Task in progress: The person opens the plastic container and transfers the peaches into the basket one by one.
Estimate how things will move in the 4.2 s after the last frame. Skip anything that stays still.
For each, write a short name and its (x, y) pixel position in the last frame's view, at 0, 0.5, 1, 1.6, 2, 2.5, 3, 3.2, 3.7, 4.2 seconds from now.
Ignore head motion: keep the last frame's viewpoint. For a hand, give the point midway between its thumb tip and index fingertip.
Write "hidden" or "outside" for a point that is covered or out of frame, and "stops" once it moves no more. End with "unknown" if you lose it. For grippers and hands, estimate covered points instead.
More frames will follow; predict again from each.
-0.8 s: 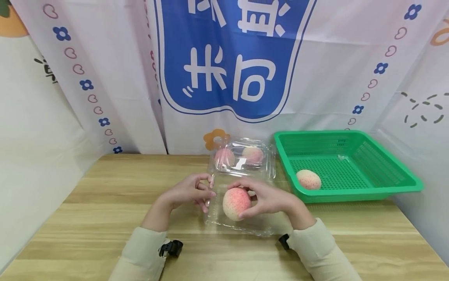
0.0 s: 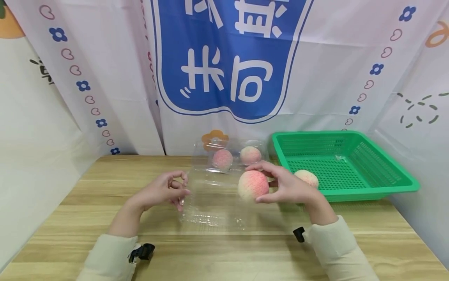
clear plastic clamshell container: (219, 191) (198, 192) (175, 194) (152, 192) (147, 190) (143, 187) (139, 187) (137, 187) (132, 188) (128, 188)
pink and cream peach: (253, 187) (282, 172) (306, 166) (335, 164) (336, 167) (332, 172) (331, 177) stops
left hand: (182, 191) (163, 191) (139, 195) (116, 194) (111, 191) (109, 187) (106, 189) (105, 189) (99, 189) (93, 187)
right hand: (244, 185) (274, 170) (299, 162) (327, 160) (328, 163) (323, 168) (321, 173) stops

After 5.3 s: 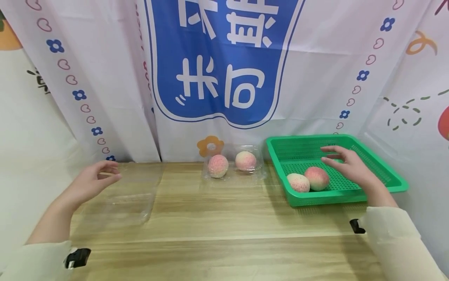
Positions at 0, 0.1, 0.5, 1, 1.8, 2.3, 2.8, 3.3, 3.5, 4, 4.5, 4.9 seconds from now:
clear plastic clamshell container: (233, 167) (233, 167) (233, 167) (233, 167) (233, 167) (233, 166) (233, 166) (232, 167) (231, 166) (226, 165) (226, 176) (228, 188)
pink and cream peach: (246, 161) (246, 161) (246, 161) (246, 161) (246, 161) (246, 161) (246, 161) (245, 161) (244, 161) (241, 158) (241, 169) (243, 180)
pink speckled peach: (217, 165) (217, 165) (217, 165) (217, 165) (217, 165) (217, 165) (217, 165) (217, 165) (216, 165) (210, 163) (208, 175) (210, 186)
left hand: (115, 170) (124, 167) (156, 163) (181, 161) (198, 165) (201, 165) (203, 165) (202, 166) (201, 165) (194, 167) (192, 179) (193, 191)
right hand: (315, 154) (312, 149) (287, 144) (258, 152) (250, 166) (251, 169) (251, 170) (251, 169) (249, 169) (248, 168) (249, 179) (251, 191)

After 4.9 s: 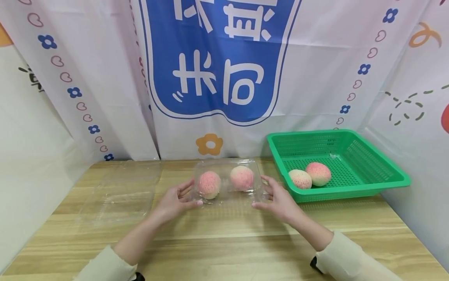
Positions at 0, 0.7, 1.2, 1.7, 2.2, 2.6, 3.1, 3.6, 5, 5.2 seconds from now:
left hand: (192, 190) (192, 198) (187, 199) (187, 202) (188, 204) stops
right hand: (251, 189) (254, 195) (236, 187) (202, 197) (198, 200) (196, 200) (195, 201) (195, 201) (236, 194) (243, 193)

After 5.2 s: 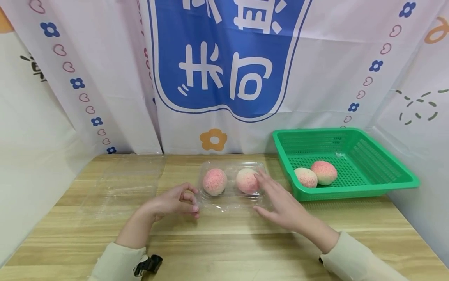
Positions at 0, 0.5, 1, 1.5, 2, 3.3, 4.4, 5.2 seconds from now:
clear plastic clamshell container: (233, 187) (232, 187) (232, 186) (232, 187) (232, 186) (232, 179) (232, 173) (233, 172)
left hand: (193, 201) (193, 202) (193, 201) (193, 199) (195, 192) stops
right hand: (248, 190) (253, 192) (253, 193) (254, 192) (256, 183) (258, 144) (252, 135) (250, 141)

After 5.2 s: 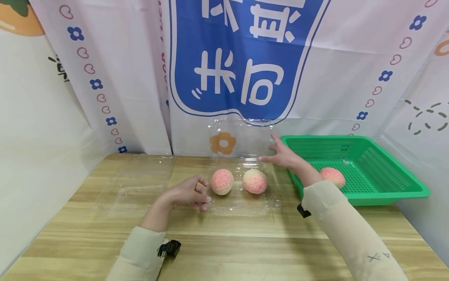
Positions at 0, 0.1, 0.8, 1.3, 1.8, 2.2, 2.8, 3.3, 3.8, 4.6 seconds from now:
pink and cream peach: (255, 181) (255, 181) (255, 181) (255, 181) (251, 183) (250, 190) (251, 192) (250, 193) (251, 192) (251, 189)
right hand: (260, 144) (261, 144) (260, 148) (249, 170) (242, 181) (241, 187) stops

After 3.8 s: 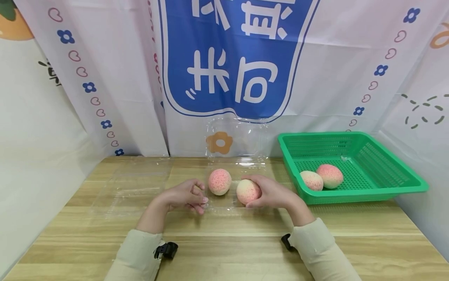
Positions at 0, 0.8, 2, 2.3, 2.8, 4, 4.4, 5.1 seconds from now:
pink and cream peach: (248, 191) (248, 188) (256, 178) (263, 174) (281, 167) (340, 155) (353, 157) (360, 163)
right hand: (237, 191) (237, 189) (246, 178) (252, 174) (270, 167) (331, 155) (344, 156) (349, 160)

